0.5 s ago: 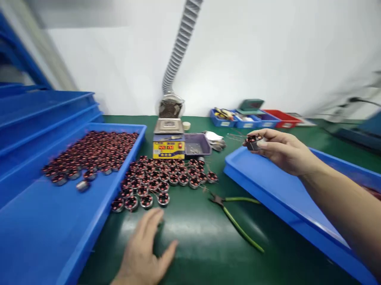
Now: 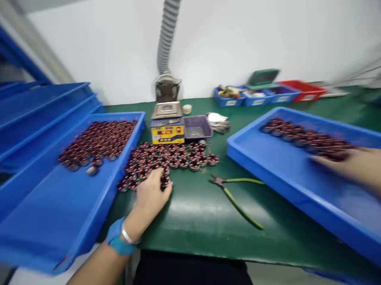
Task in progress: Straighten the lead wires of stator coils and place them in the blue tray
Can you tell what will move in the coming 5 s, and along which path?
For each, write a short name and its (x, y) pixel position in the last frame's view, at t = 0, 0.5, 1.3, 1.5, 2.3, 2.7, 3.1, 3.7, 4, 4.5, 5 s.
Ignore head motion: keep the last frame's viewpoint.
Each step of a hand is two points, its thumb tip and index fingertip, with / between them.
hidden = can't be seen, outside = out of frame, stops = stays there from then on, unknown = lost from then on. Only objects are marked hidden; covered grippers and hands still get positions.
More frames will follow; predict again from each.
copper-wound stator coil: (164, 182) (175, 214) (174, 214) (175, 214) (174, 214) (174, 216) (175, 216) (177, 215) (177, 215) (178, 214) (177, 212)
left hand: (167, 179)/(164, 169) (180, 220)/(166, 210) (170, 188)/(164, 186) (175, 202)/(172, 200) (175, 202)/(171, 199) (175, 205)/(173, 199) (178, 202)/(175, 199) (183, 200)/(176, 195) (183, 201)/(177, 197) (177, 197)/(177, 195) (178, 192)/(176, 194)

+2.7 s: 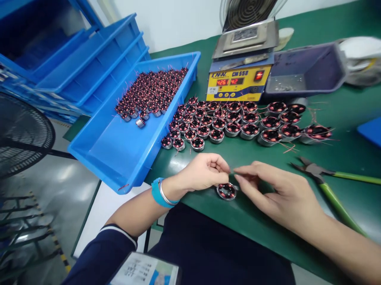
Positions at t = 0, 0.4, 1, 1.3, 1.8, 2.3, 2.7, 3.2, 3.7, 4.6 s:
left hand: (230, 180)/(227, 172) (237, 178)/(231, 173) (249, 180)/(232, 168) (246, 179)/(234, 171) (232, 171)/(234, 169) (235, 166)/(235, 168) (241, 168)/(237, 170) (243, 168)/(236, 170) (247, 166)/(234, 169) (250, 183)/(235, 177)
right hand: (239, 173)/(231, 176) (239, 169)/(229, 168) (242, 173)/(233, 172) (240, 170)/(234, 175) (252, 168)/(247, 167) (241, 164)/(239, 167) (243, 163)/(242, 170) (243, 166)/(239, 173) (248, 169)/(236, 172) (239, 168)/(243, 187)

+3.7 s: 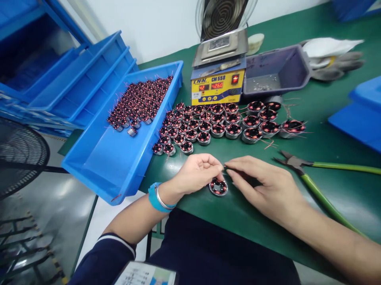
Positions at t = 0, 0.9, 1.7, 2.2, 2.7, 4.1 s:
copper-wound stator coil: (218, 187) (217, 194) (215, 197) (216, 198) (217, 197) hidden
left hand: (231, 166)/(221, 170) (234, 182)/(222, 177) (233, 186)/(223, 182) (233, 188)/(223, 183) (233, 184)/(222, 180) unknown
right hand: (231, 169)/(222, 173) (223, 169)/(230, 186) (227, 180)/(229, 185) (226, 180)/(231, 188) (239, 166)/(245, 178) unknown

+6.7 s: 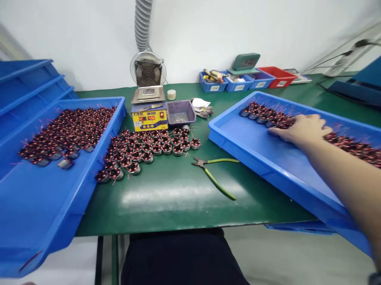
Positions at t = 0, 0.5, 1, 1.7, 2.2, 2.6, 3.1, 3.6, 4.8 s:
copper-wound stator coil: (177, 150) (179, 150) (158, 194) (157, 201) (160, 194) (160, 194) (160, 196) (161, 197) (164, 195)
right hand: (269, 122)/(287, 121) (178, 157)/(179, 152) (164, 196)/(158, 192) (151, 190)/(155, 182) (162, 180)/(160, 167) (161, 180)/(158, 174) (165, 181)/(163, 177) (163, 179)/(169, 183) (163, 176)/(167, 175)

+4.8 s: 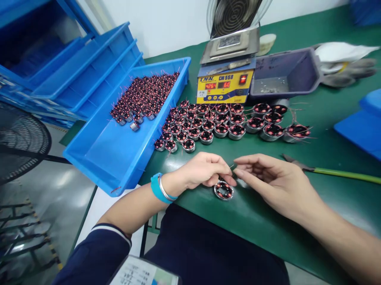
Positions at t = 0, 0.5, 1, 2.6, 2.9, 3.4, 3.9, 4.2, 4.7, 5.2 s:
copper-wound stator coil: (224, 190) (221, 191) (222, 189) (219, 195) (217, 198) (218, 198) (217, 198) (217, 197) (217, 197) (224, 190)
left hand: (232, 171)/(227, 173) (242, 178)/(231, 177) (235, 174)/(229, 173) (237, 184)/(229, 179) (234, 185)/(230, 184) (235, 189)/(229, 183) (235, 189)/(229, 184) (234, 188)/(227, 183) (238, 190)/(227, 183) (234, 174)/(226, 173)
right hand: (231, 169)/(232, 166) (234, 169)/(233, 176) (243, 170)/(234, 173) (240, 178)/(231, 180) (227, 181)/(235, 194) (231, 175)/(237, 194) (237, 182)/(235, 192) (239, 187)/(232, 185) (236, 184)/(233, 185) (235, 179)/(240, 176)

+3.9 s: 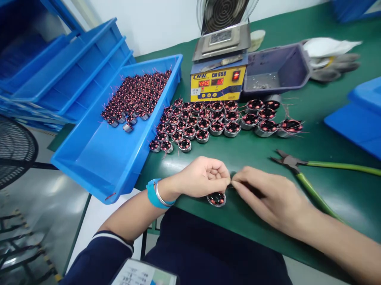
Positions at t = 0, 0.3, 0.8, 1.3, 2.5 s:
copper-wound stator coil: (216, 198) (216, 197) (216, 197) (223, 189) outside
left hand: (233, 188)/(227, 182) (233, 187)/(226, 182) (237, 189)/(225, 182) (232, 173)/(224, 171) unknown
right hand: (236, 180)/(234, 190) (238, 185)/(230, 184) (235, 183)/(232, 183) (233, 177)/(238, 174) outside

